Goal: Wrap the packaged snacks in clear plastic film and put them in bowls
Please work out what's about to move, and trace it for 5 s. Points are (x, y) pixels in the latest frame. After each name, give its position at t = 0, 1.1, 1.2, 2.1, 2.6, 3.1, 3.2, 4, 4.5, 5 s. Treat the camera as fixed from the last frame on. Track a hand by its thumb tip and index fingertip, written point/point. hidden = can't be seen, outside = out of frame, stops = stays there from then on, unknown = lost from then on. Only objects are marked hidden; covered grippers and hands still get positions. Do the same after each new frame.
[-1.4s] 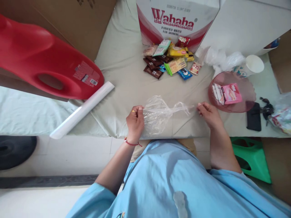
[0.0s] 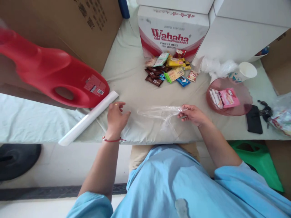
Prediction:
clear plastic film sheet: (163, 115) (165, 118) (165, 118) (167, 115) (167, 117) (169, 115) stops
left hand: (134, 111)/(128, 108) (144, 119)/(141, 119) (143, 120)/(140, 120) (147, 109)/(142, 110) (144, 110)/(141, 113) (148, 113)/(142, 116) (150, 117)/(145, 120) (142, 115)/(142, 119) (144, 116)/(141, 124) (139, 120)/(139, 124)
right hand: (178, 111)/(181, 113) (185, 105)/(187, 106) (184, 105)/(186, 106) (185, 101)/(188, 103) (187, 101)/(187, 103) (189, 102)/(188, 103) stops

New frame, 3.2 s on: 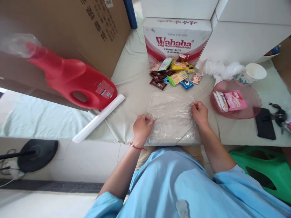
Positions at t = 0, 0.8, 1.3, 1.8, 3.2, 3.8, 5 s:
clear plastic film sheet: (172, 117) (172, 117) (172, 117) (171, 117) (172, 116) (171, 116) (170, 109)
left hand: (154, 119)/(149, 121) (146, 117)/(146, 121) (147, 117)/(144, 125) (143, 121)/(143, 125) (148, 124)/(145, 129) (145, 114)/(147, 115) (138, 121)/(138, 130)
right hand: (192, 104)/(191, 106) (192, 104)/(192, 105) (192, 104)/(192, 105) (193, 104)/(192, 105) (193, 104)/(192, 105) (190, 104)/(190, 105) (172, 123)/(166, 123)

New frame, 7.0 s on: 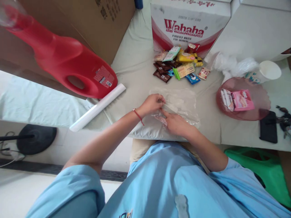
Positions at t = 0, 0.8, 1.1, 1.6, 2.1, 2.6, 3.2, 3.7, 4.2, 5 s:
clear plastic film sheet: (176, 111) (175, 112) (174, 113) (173, 111) (173, 110) (171, 112) (170, 111) (170, 113) (169, 109) (170, 112)
green and yellow cracker packet: (184, 71) (184, 71) (184, 71) (184, 71) (184, 71) (184, 71) (184, 71) (183, 71) (205, 104) (210, 110)
left hand: (162, 103)/(164, 104) (150, 112)/(164, 109) (155, 107)/(164, 106) (151, 95)/(156, 93) (160, 103)/(160, 98) (158, 108)/(157, 97) stops
right hand: (163, 122)/(155, 118) (160, 140)/(151, 136) (157, 139)/(148, 135) (155, 139)/(147, 134) (153, 139)/(147, 134) (161, 117)/(158, 107) (192, 84)/(188, 81) (187, 69)/(183, 65) (206, 109)/(208, 106) (209, 117)/(211, 107)

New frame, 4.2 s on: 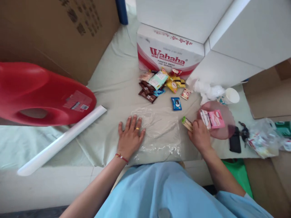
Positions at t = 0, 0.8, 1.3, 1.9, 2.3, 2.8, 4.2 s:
clear plastic film sheet: (156, 131) (157, 134) (156, 135) (157, 135) (156, 134) (157, 135) (151, 124)
green and yellow cracker packet: (188, 125) (193, 131) (154, 131) (153, 133) (153, 132) (157, 133) (158, 131)
left hand: (144, 130)/(142, 119) (144, 131)/(143, 118) (142, 129)/(142, 119) (142, 130)/(142, 119) (142, 130)/(142, 119) (130, 145)/(141, 137) (153, 136)/(159, 129)
right hand: (190, 129)/(191, 126) (193, 137)/(194, 127) (157, 137)/(154, 127) (157, 137)/(154, 128) (158, 137)/(154, 128) (169, 154)/(166, 143) (154, 113)/(154, 103)

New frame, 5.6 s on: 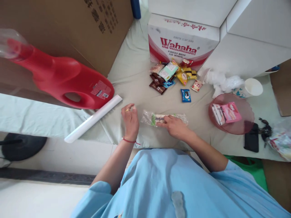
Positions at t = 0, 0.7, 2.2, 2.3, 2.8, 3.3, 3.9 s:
clear plastic film sheet: (164, 119) (167, 119) (162, 117) (162, 117) (162, 121) (172, 123) (222, 106)
green and yellow cracker packet: (163, 120) (164, 119) (162, 117) (162, 117) (162, 122) (173, 123) (222, 106)
left hand: (136, 110)/(136, 107) (156, 121)/(159, 119) (150, 130)/(152, 120) (152, 127)/(155, 120) (159, 123)/(155, 115) (167, 122)/(170, 119) (157, 128)/(157, 128)
right hand: (165, 126)/(156, 124) (164, 129)/(158, 125) (159, 125)/(158, 116) (158, 125)/(158, 116) (166, 118)/(162, 118) (177, 123)/(175, 114) (229, 107)/(229, 108)

